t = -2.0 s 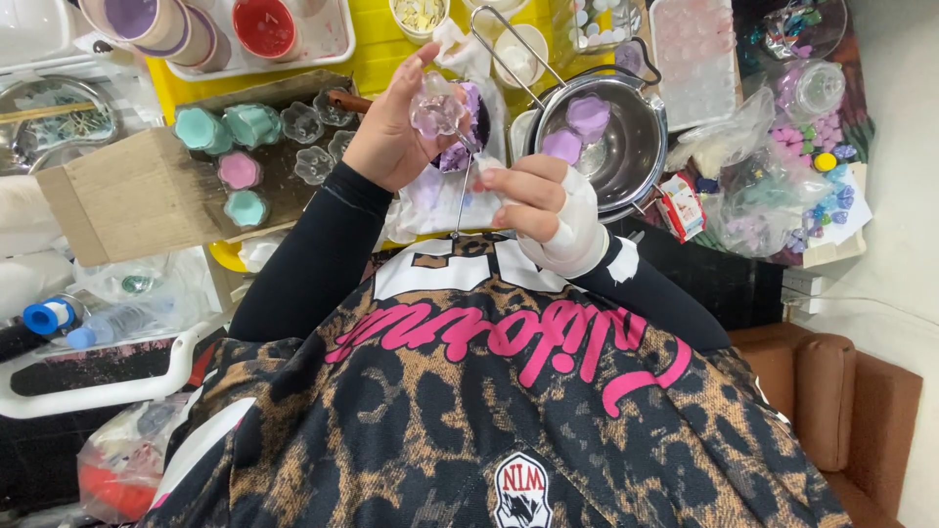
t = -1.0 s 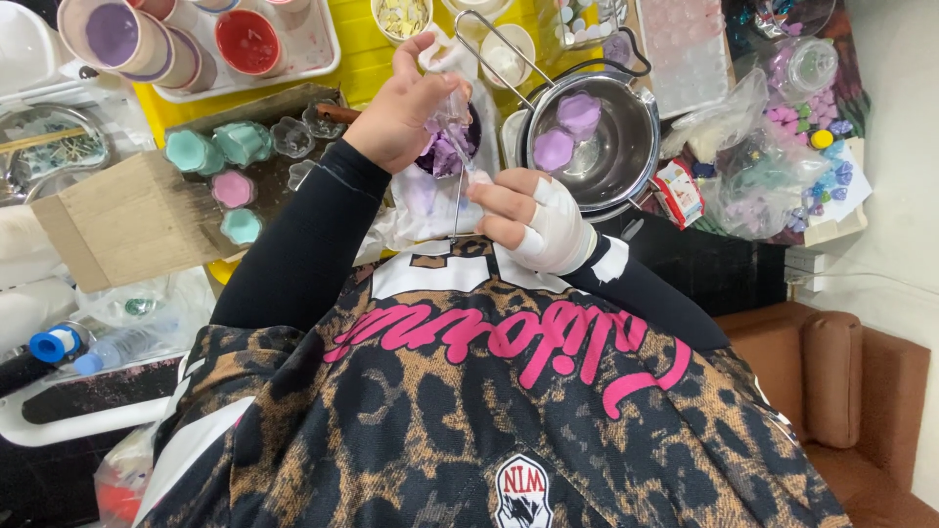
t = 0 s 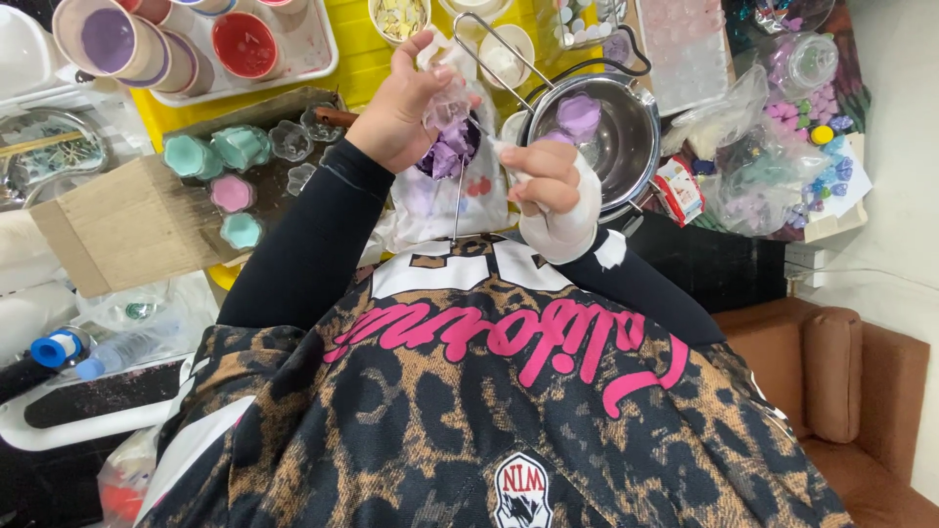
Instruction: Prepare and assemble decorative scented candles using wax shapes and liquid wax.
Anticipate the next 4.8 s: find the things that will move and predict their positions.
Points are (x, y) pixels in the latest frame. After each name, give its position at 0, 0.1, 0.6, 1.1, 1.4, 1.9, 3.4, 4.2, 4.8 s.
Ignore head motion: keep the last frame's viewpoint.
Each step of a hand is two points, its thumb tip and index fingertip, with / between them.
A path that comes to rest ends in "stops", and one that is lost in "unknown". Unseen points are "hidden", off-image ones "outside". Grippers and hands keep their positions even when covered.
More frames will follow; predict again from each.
thin metal scraper with white handle: (496, 145) (495, 143) (493, 164) (489, 156) (482, 158) (494, 156) (497, 161) (489, 146) (479, 165)
left hand: (443, 73)/(430, 35) (438, 75)/(431, 38) (441, 77)/(417, 17) (455, 64)/(421, 23) (459, 64)/(415, 21) (459, 62)/(417, 28) (443, 70)/(405, 35) (447, 69)/(400, 30) (447, 73)/(400, 37)
right hand: (511, 180)/(527, 188) (510, 178)/(523, 185) (519, 198)/(529, 205) (508, 200)/(513, 203) (493, 200)/(499, 202) (510, 202)/(517, 200) (527, 194)/(533, 204) (509, 173)/(516, 185) (497, 204)/(501, 206)

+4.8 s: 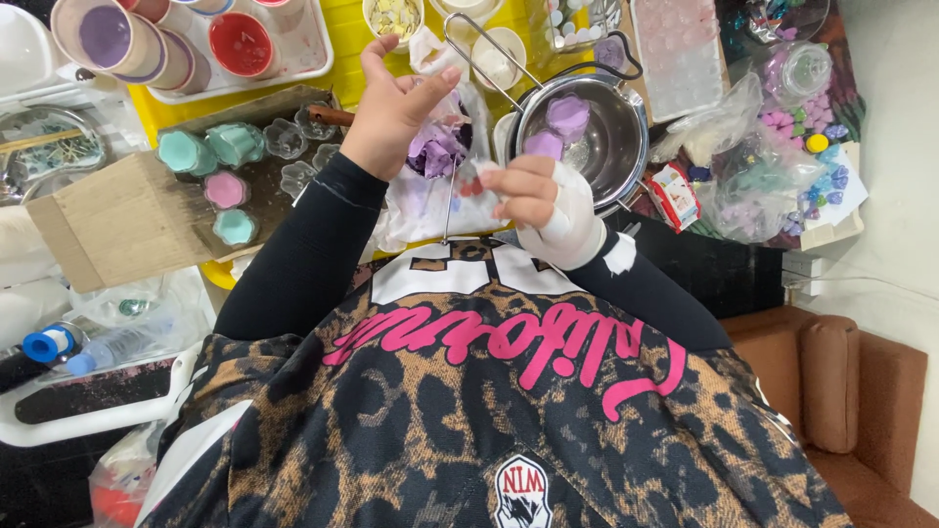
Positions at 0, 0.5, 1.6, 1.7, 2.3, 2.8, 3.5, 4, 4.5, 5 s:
thin metal scraper with white handle: (481, 166) (482, 166) (506, 166) (510, 164) (483, 154) (476, 175) (476, 177) (479, 171) (486, 168) (490, 161)
left hand: (449, 75)/(402, 40) (448, 80)/(400, 43) (420, 70)/(405, 46) (424, 73)/(417, 51) (404, 68)/(430, 51) (419, 60)/(425, 38) (433, 66)/(420, 42) (434, 68)/(426, 46) (433, 69)/(436, 46) (433, 68)/(439, 43)
right hand: (499, 205)/(504, 207) (504, 205)/(505, 207) (536, 199)/(548, 211) (543, 199)/(558, 210) (505, 188)/(511, 198) (494, 220)/(494, 222) (489, 224)/(496, 224) (491, 216)/(499, 216) (507, 207)/(513, 210) (507, 195)/(518, 202)

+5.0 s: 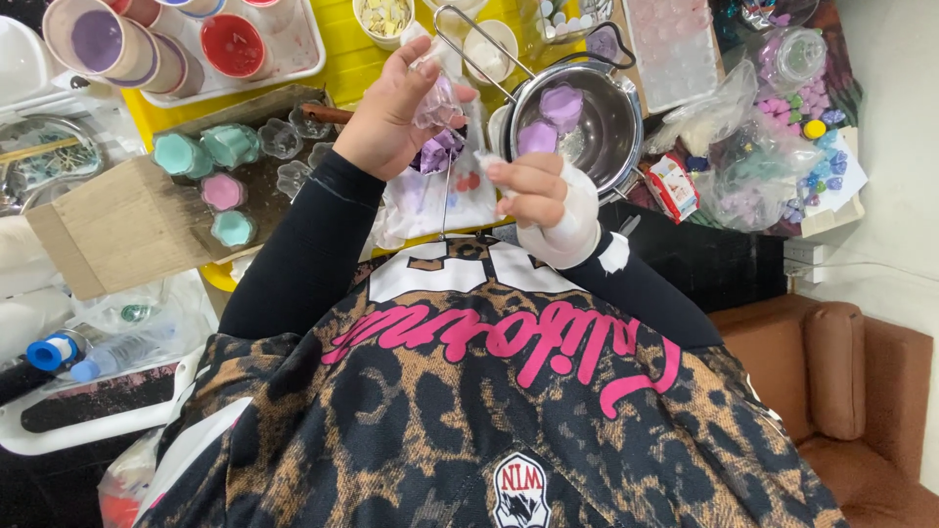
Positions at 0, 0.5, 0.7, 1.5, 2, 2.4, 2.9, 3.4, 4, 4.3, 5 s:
clear flower-shaped cup: (437, 101) (435, 102) (433, 102) (434, 99) (436, 101) (435, 107) (438, 109) (437, 111) (437, 111) (433, 110) (419, 110)
left hand: (425, 66)/(432, 40) (409, 46)/(438, 49) (413, 52)/(431, 45) (414, 58)/(415, 38) (415, 60)/(420, 41) (417, 64)/(419, 44) (417, 59)/(415, 54) (420, 64)/(418, 58) (415, 62)/(417, 55) (407, 61)/(415, 50) (388, 62)/(405, 48)
right hand: (502, 193)/(512, 200) (502, 182)/(509, 190) (495, 186)/(503, 192) (503, 191)/(518, 197) (505, 180)/(517, 187) (512, 177)/(515, 184) (501, 188)/(508, 194) (508, 195)/(509, 207) (518, 193)/(522, 202) (505, 200)/(514, 207) (510, 199)/(524, 208)

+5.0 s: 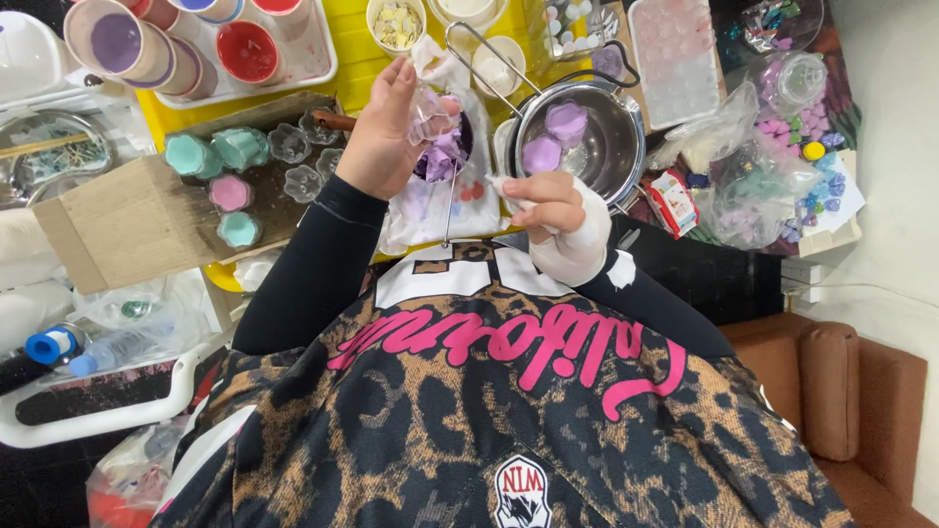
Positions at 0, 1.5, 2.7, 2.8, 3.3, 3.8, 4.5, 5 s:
clear flower-shaped cup: (428, 116) (433, 111) (444, 121) (441, 119) (446, 118) stops
thin metal scraper with white handle: (494, 180) (504, 175) (482, 174) (483, 186) (486, 164) (478, 183) (479, 180) (484, 168)
left hand: (401, 69)/(417, 55) (418, 68)/(409, 56) (444, 88)/(423, 59) (432, 89)/(423, 60) (439, 88)/(425, 68) (446, 89)/(419, 66) (443, 86)/(418, 64) (436, 85)/(419, 65)
right hand: (517, 206)/(531, 215) (517, 205)/(530, 212) (499, 209)/(499, 214) (508, 226)/(503, 225) (504, 198)/(503, 202) (499, 223)/(494, 222) (504, 229)/(495, 223) (498, 210)/(499, 207)

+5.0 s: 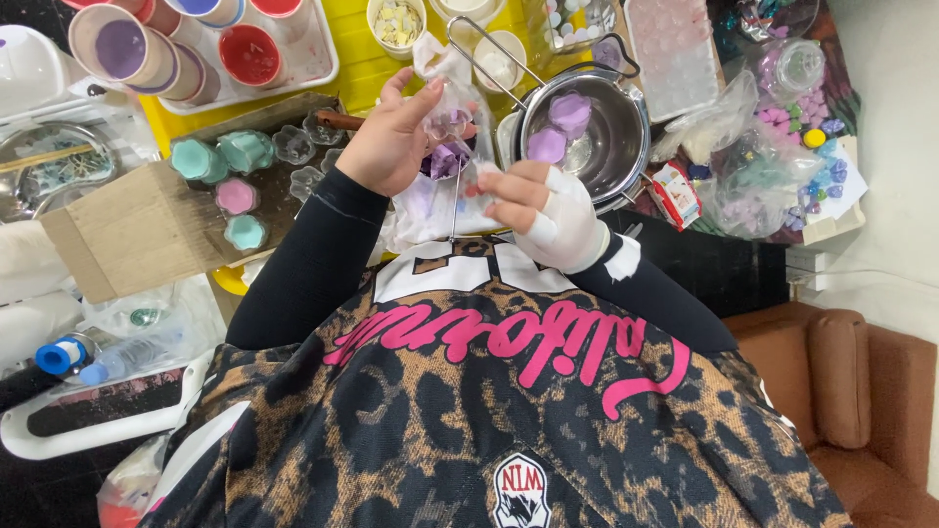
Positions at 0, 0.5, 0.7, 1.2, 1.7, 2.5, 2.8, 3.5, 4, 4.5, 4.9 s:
clear flower-shaped cup: (446, 114) (441, 114) (435, 110) (432, 111) (432, 112) (429, 111) (432, 101) (442, 116) (449, 93) (446, 94) (447, 102)
thin metal scraper with white handle: (480, 166) (482, 157) (479, 147) (479, 145) (482, 151) (476, 159) (495, 172) (469, 151) (481, 150) (502, 159) (491, 140)
left hand: (430, 86)/(414, 67) (421, 85)/(428, 62) (413, 76)/(428, 68) (413, 76)/(419, 67) (414, 77)/(416, 66) (410, 76)/(415, 63) (405, 70)/(402, 51) (439, 86)/(443, 80) (444, 67)/(424, 47) (434, 58)/(424, 44) (432, 68)/(428, 49)
right hand: (496, 207)/(497, 205) (499, 191)/(499, 194) (503, 177)/(496, 182) (502, 176)/(501, 180) (501, 182)/(511, 188) (496, 186)/(503, 191) (510, 203)/(521, 210) (477, 188)/(481, 188) (507, 188)/(499, 188) (527, 190)/(524, 197) (511, 169)/(510, 176)

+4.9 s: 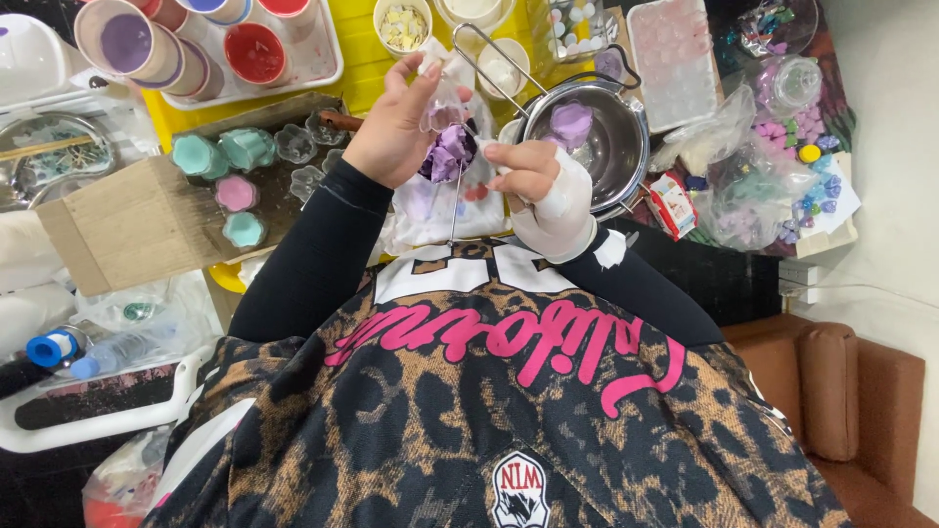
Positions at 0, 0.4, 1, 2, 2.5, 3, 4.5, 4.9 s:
thin metal scraper with white handle: (486, 145) (498, 161) (490, 172) (496, 163) (474, 142) (464, 153) (465, 173) (474, 166)
left hand: (429, 71)/(426, 52) (434, 80)/(420, 49) (435, 90)/(406, 59) (419, 80)/(400, 62) (428, 76)/(400, 63) (441, 80)/(391, 40) (446, 86)/(372, 33) (439, 78)/(371, 40)
right hand: (504, 174)/(504, 181) (525, 189)/(527, 198) (512, 199)/(516, 209) (520, 191)/(524, 200) (501, 172)/(492, 176) (485, 194)/(474, 191) (486, 210)/(481, 209) (490, 202)/(490, 203)

